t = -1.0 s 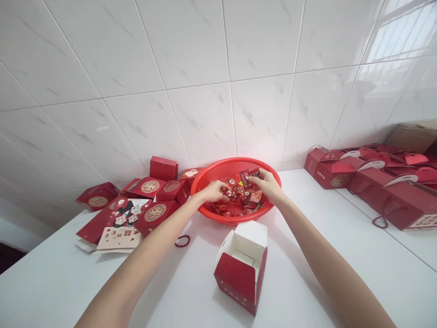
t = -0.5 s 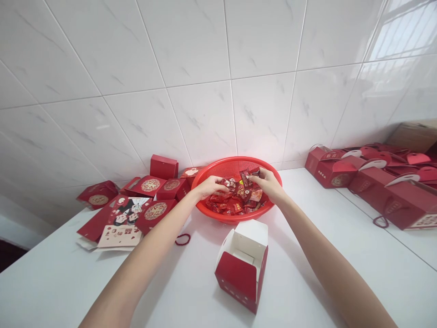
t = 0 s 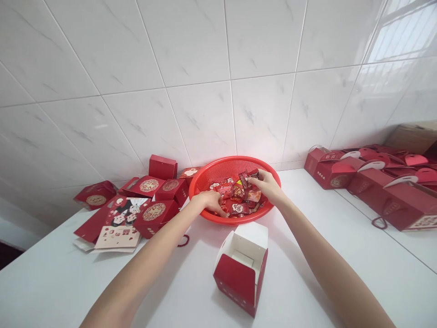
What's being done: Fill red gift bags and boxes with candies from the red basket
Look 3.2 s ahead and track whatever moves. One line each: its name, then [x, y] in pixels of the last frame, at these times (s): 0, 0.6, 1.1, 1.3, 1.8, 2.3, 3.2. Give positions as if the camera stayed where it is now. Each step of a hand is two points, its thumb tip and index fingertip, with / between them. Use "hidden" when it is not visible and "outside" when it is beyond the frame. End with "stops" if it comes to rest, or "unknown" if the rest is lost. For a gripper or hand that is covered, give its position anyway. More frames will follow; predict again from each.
dark maroon candy packets: [249, 178] [248, 178] [248, 178] [249, 178] [249, 178] [252, 170] [266, 180]
red wrapped candy: hidden hidden hidden hidden hidden [228, 187] [230, 230]
left hand: [226, 219]/[218, 212] [232, 205]/[228, 200] [232, 189]/[232, 189] [231, 193]/[234, 185] [238, 217]/[246, 212] [230, 187]/[236, 188] [241, 236]/[255, 230]
right hand: [247, 178]/[248, 178] [247, 178]/[248, 179] [247, 178]/[247, 178] [247, 178]/[247, 178] [247, 179]/[247, 178] [249, 168]/[248, 169] [266, 182]/[259, 170]

